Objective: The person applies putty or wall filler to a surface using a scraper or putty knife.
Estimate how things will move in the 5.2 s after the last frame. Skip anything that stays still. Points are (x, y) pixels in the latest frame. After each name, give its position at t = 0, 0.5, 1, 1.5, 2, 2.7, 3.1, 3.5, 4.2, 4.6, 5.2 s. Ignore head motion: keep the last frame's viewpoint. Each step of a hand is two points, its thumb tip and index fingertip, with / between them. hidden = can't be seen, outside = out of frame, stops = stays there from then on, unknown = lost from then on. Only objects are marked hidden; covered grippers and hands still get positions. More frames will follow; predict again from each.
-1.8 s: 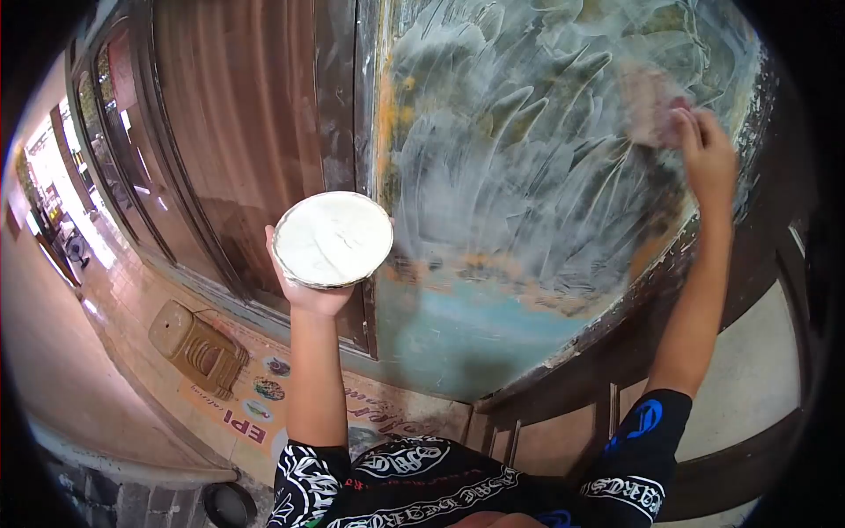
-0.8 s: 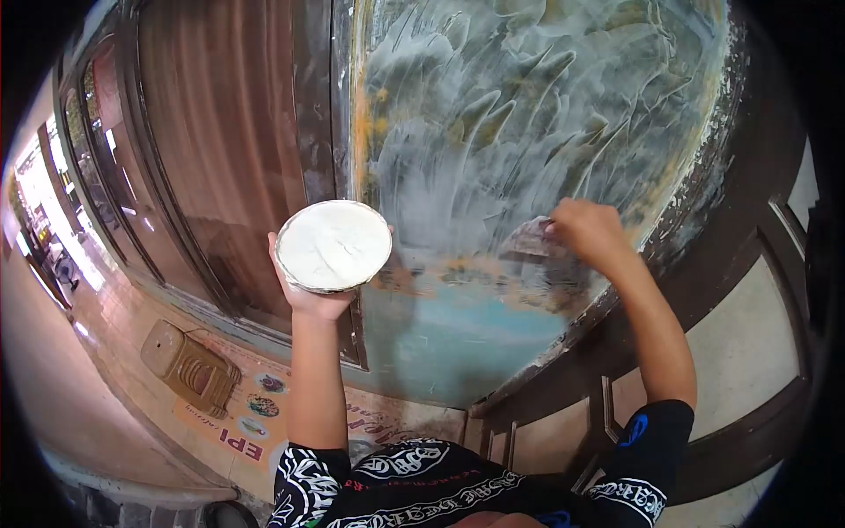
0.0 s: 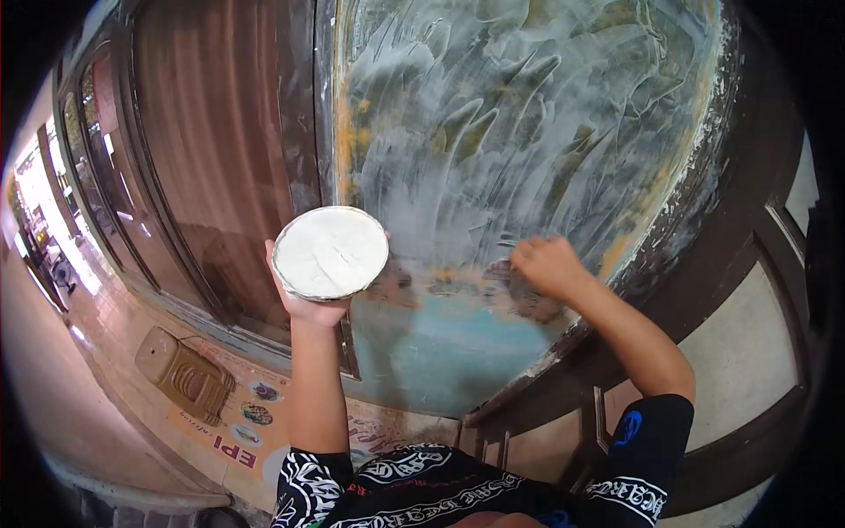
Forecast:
round tub of white putty: (330, 253) (312, 253) (322, 257) (332, 328) (316, 365) (278, 327) (288, 327) (311, 331) (338, 320) (337, 315) (337, 296)
putty-smeared red scraper: (506, 272) (550, 214) (644, 93) (381, 304) (339, 298) (308, 309) (316, 318) (333, 321) (372, 305) (372, 298) (368, 232)
left hand: (265, 245)/(321, 212) (250, 243)/(310, 210) (263, 248)/(316, 219) (283, 301)/(336, 283) (269, 339)/(316, 325) (237, 312)/(276, 292) (247, 314)/(288, 293) (270, 316)/(314, 296) (291, 307)/(337, 283) (290, 303)/(336, 277) (287, 290)/(327, 264)
right hand: (526, 260)/(527, 256) (579, 210)/(586, 208) (656, 119)/(658, 124) (399, 278)/(394, 286) (358, 287)/(355, 294) (326, 295)/(325, 301) (332, 301)/(332, 308) (349, 299)/(349, 308) (382, 280)/(380, 290) (386, 272)/(384, 280) (387, 214)/(391, 221)

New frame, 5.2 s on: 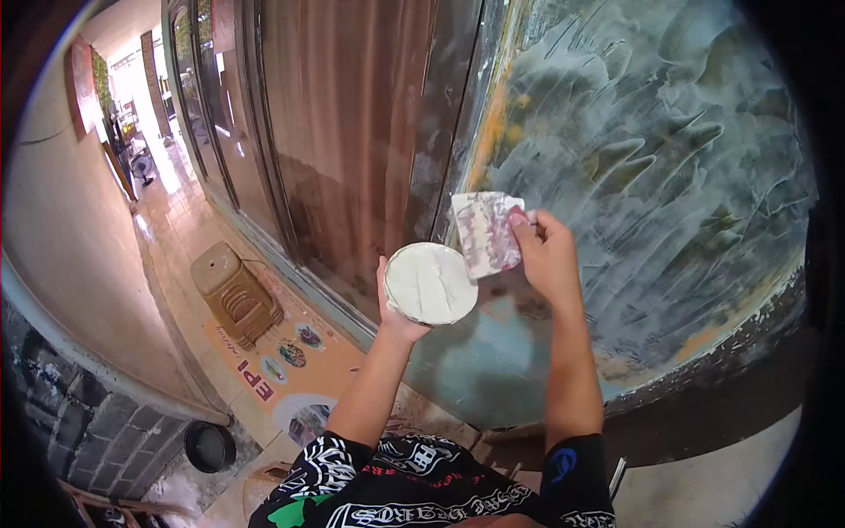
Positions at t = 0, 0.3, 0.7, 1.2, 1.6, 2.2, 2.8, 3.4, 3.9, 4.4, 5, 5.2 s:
round tub of white putty: (430, 284) (422, 285) (402, 279) (392, 281) (389, 278) (384, 272) (373, 273) (365, 265) (352, 264) (358, 270) (358, 267) (351, 267)
putty-smeared red scraper: (488, 232) (493, 189) (500, 186) (512, 171) (492, 228) (493, 191) (505, 163) (541, 102) (516, 132) (500, 233) (475, 249) (522, 138)
left hand: (381, 260)/(432, 247) (374, 262)/(419, 249) (352, 259)/(397, 244) (341, 262)/(389, 246) unknown
right hand: (515, 221)/(515, 229) (509, 178)/(519, 182) (515, 174)/(524, 176) (528, 170)/(539, 171) (512, 207)/(523, 210) (519, 190)/(527, 188) (520, 167)/(528, 167) (551, 100)/(564, 104) (532, 126)/(547, 133) (523, 224)/(532, 221) (498, 240)/(503, 239) (528, 164)/(542, 165)

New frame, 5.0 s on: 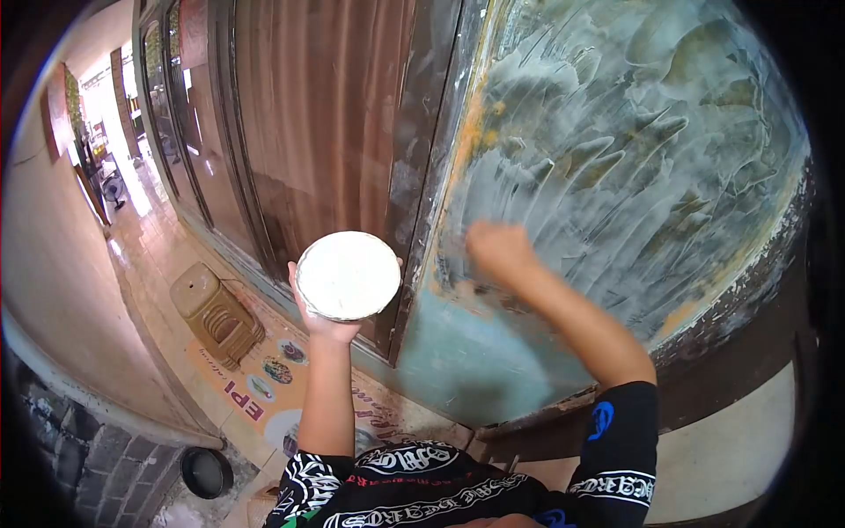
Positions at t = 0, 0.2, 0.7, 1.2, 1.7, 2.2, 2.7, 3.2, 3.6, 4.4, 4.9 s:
round tub of white putty: (349, 276) (341, 277) (322, 279) (309, 276) (306, 273) (331, 265) (355, 257) (371, 260) (380, 259) (380, 255) (388, 252)
putty-smeared red scraper: (458, 251) (500, 143) (472, 188) (460, 238) (479, 214) (562, 122) (580, 104) (539, 198) (526, 240) (567, 197) (539, 255)
left hand: (290, 265)/(339, 239) (281, 269)/(332, 240) (264, 268)/(316, 241) (250, 263)/(298, 238) (249, 259)/(302, 235) unknown
right hand: (479, 240)/(484, 239) (508, 167)/(520, 167) (489, 190)/(502, 192) (485, 229)/(492, 226) (509, 198)/(519, 190) (585, 113)/(595, 114) (600, 91)/(614, 94) (566, 191)/(578, 189) (553, 233)/(564, 229) (592, 178)/(601, 176) (563, 251)/(575, 247)

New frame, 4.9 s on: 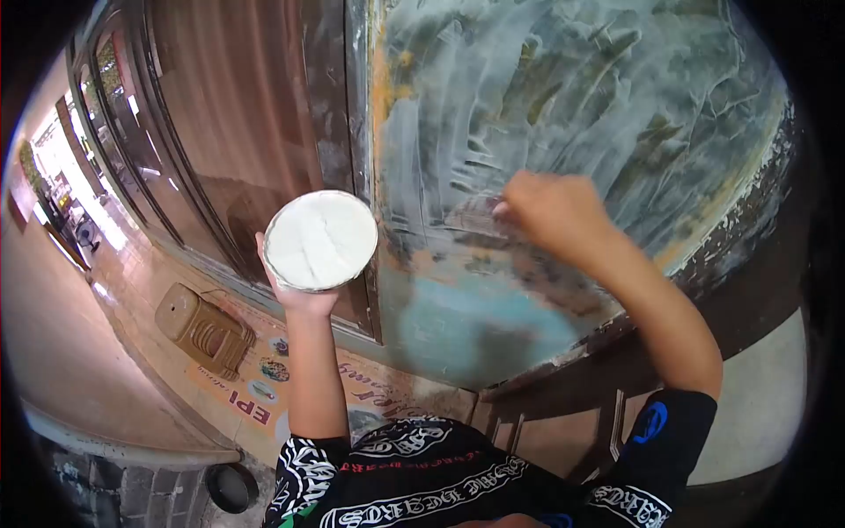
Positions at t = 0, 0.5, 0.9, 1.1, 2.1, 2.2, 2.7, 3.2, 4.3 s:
round tub of white putty: (321, 240) (324, 243) (320, 246) (318, 247) (297, 249) (294, 249) (281, 253) (272, 261) (266, 239)
putty-smeared red scraper: (481, 214) (606, 54) (481, 169) (596, 27) (434, 260) (432, 234) (419, 185) (462, 21) (427, 44)
right hand: (509, 205)/(524, 198) (621, 48)/(626, 53) (507, 165)/(518, 159) (605, 33)/(614, 37) (454, 247)/(456, 241) (451, 221)/(457, 216) (442, 178)/(456, 169) (474, 9)/(499, 9) (441, 19)/(459, 14)

